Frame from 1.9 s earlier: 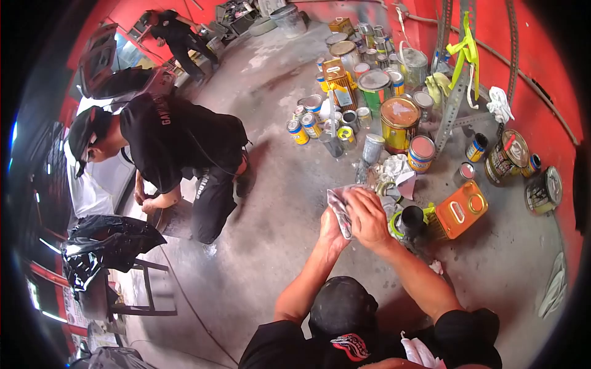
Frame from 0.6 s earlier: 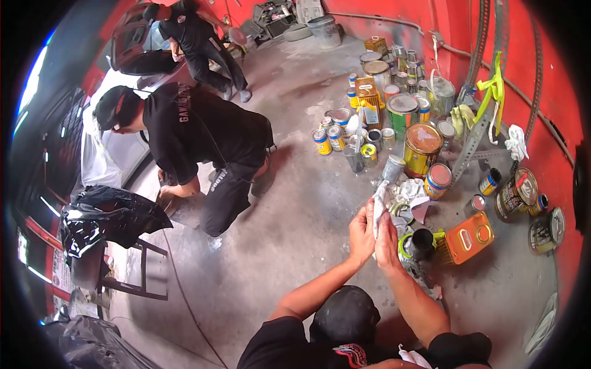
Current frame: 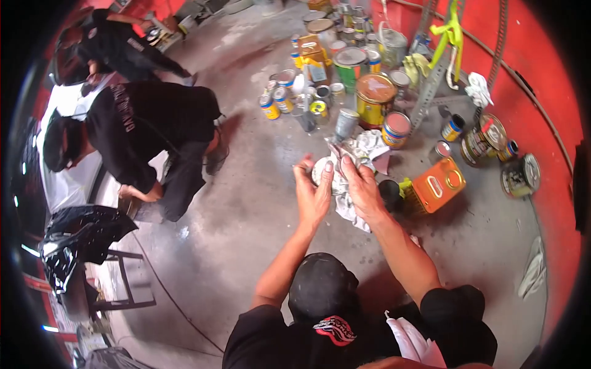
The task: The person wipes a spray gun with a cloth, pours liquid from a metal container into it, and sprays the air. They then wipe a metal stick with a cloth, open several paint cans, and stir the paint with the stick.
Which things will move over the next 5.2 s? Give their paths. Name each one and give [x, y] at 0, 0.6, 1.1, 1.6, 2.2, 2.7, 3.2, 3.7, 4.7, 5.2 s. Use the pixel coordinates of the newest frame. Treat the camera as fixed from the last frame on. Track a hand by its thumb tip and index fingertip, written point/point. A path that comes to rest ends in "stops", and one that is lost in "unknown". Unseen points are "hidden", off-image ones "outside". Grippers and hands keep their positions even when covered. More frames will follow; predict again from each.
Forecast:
stained white-grey cloth: [340, 175] [347, 163] [325, 190] [335, 209] [413, 139] [453, 186] [445, 203] [404, 189] hidden hidden
round metal spray cup lid: [320, 173] [311, 183] [319, 204] [326, 196] [347, 193] [346, 198] stops
spray gun with metal cup and air hose: [390, 196] [390, 196] [390, 196] [390, 196] [390, 196] [388, 188] [377, 209] [426, 197] [469, 246] [479, 247]
left hand: [328, 164]/[312, 154] [268, 167]/[311, 160] [289, 166]/[328, 180] [318, 177]/[329, 181] [359, 196]/[351, 181] [383, 207]/[373, 182] [379, 228]/[367, 201] [405, 221]/[414, 187] [463, 224]/[478, 207] [461, 229]/[480, 217]
right hand: [346, 155]/[332, 157] [354, 149]/[355, 139] [336, 204]/[321, 188] [339, 208]/[334, 206] [417, 125]/[408, 124] [457, 178]/[448, 176] [448, 196]/[437, 193] [423, 220]/[424, 205] [469, 241]/[461, 229] [458, 243]/[458, 223]

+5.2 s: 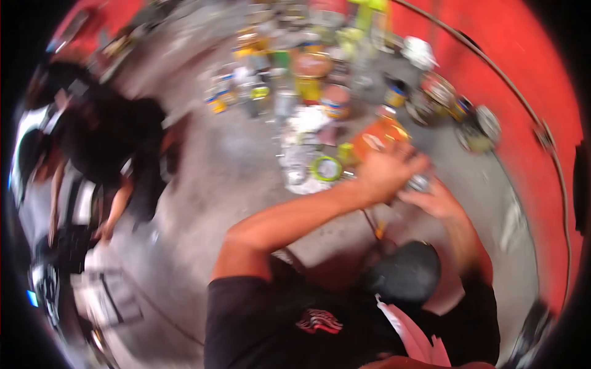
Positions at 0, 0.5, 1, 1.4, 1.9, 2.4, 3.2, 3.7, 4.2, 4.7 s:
stained white-grey cloth: hidden [451, 142] [402, 140] [429, 209] [407, 172] [425, 179] [453, 193] [503, 195] [366, 215] [307, 154]
spray gun with metal cup and air hose: [413, 183] [406, 169] [403, 176] [403, 160] [417, 176] [430, 186] [419, 173] [448, 184] [302, 182] [297, 156]
left hand: [405, 178]/[421, 161] [391, 179]/[407, 133] [393, 190]/[404, 153] [388, 170]/[396, 128] [397, 183]/[414, 143] [411, 194]/[435, 162] [405, 187]/[416, 149] [421, 204]/[434, 151] [309, 195]/[296, 164] [307, 184]/[300, 152]
right hand: [404, 193]/[401, 173] [445, 168]/[448, 147] [417, 155]/[407, 141] [439, 207]/[432, 200] [418, 210]/[419, 180] [428, 206]/[425, 197] [447, 191]/[448, 180] [508, 196]/[505, 174] [369, 210]/[365, 206] [328, 210]/[320, 198]

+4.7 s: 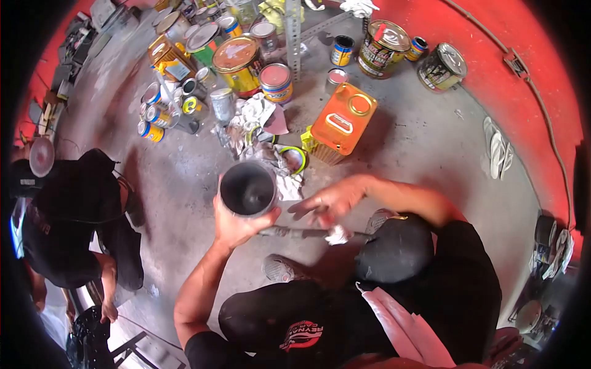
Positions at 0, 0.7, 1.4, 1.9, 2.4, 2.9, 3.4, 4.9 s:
spray gun with metal cup and air hose: [250, 196] [422, 140] [407, 124] [422, 134] [418, 136] [429, 116] [442, 108] [484, 118]
orange-gold rectangular metal can: [343, 122] [346, 118] [389, 132] [403, 125] [404, 126] [376, 99] [355, 105] [353, 107]
left hand: [276, 208]/[253, 172] [353, 147]/[315, 117] [373, 151]/[374, 106] [406, 128]/[408, 98] [405, 130]/[408, 98] [371, 119]/[355, 80] [361, 130]/[331, 95] unknown
right hand: [311, 226]/[296, 207] [413, 165]/[414, 154] [422, 148]/[420, 131] [439, 160]/[436, 143] [437, 161]/[433, 147] [417, 138]/[418, 131] [429, 119]/[424, 131] [484, 124]/[460, 122]

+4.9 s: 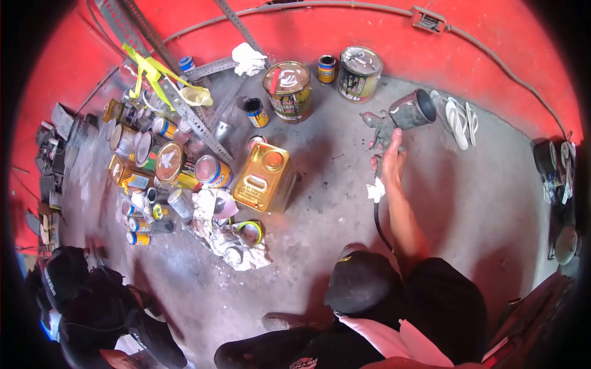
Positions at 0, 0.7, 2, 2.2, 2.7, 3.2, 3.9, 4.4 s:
spray gun with metal cup and air hose: [399, 116] [403, 119] [402, 117] [397, 116] [399, 116] [382, 128] [382, 115] [381, 124]
right hand: [399, 125]/[376, 136] [380, 135]/[375, 141] [377, 132]/[373, 144] [373, 134]/[371, 144] [372, 135]/[375, 145] [356, 146]/[365, 150] [355, 139]/[359, 145] [357, 139]/[357, 145]

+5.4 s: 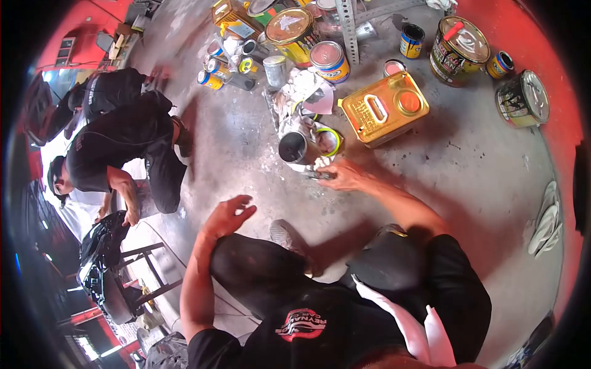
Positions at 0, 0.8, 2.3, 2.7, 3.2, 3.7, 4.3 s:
stained white-grey cloth: [297, 128] [297, 128] [233, 110] [278, 130] [447, 171] [455, 113] [469, 163]
spray gun with metal cup and air hose: [300, 157] [309, 160] [287, 111] [291, 99] stops
orange-gold rectangular metal can: [385, 111] [385, 111] [385, 111] [385, 111] [385, 111] [384, 106] [430, 145]
left hand: [254, 208]/[250, 197] [234, 95]/[234, 96] [208, 100]/[226, 91] [248, 126]/[269, 113] [376, 162]/[353, 97] [366, 127]/[355, 70] [425, 161]/[463, 117]
right hand: [321, 184]/[318, 171] [341, 179]/[333, 170] [299, 139]/[309, 123] [274, 142]/[300, 125] [442, 177]/[454, 165] [460, 115]/[469, 114] [480, 159]/[470, 151]

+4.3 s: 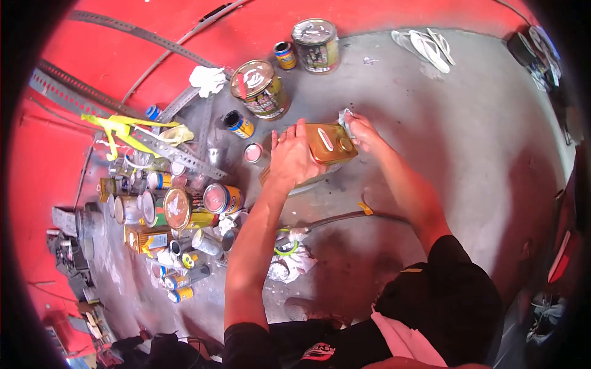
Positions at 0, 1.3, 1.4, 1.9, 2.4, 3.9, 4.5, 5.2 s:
stained white-grey cloth: [347, 123] [281, 145] [280, 142] [294, 152] [252, 204] [225, 237] [212, 205] [201, 245]
orange-gold rectangular metal can: [316, 154] [272, 172] stops
flat metal stirring stick: [164, 272] [164, 272] [164, 272] [170, 263] [163, 275] [238, 236] [197, 255] [205, 245]
left hand: [322, 166]/[297, 117] [254, 206]/[220, 174] [248, 208]/[217, 184] [163, 259]/[160, 261] [153, 273]/[154, 275] [233, 281]/[248, 288] [206, 302]/[221, 303] [217, 290]/[230, 293]
right hand: [343, 111]/[336, 118] [272, 147]/[275, 142] [271, 145]/[273, 138] [286, 152]/[292, 132] [248, 204]/[247, 189] [231, 226]/[228, 227] [212, 216]/[206, 193] [201, 253]/[202, 248]

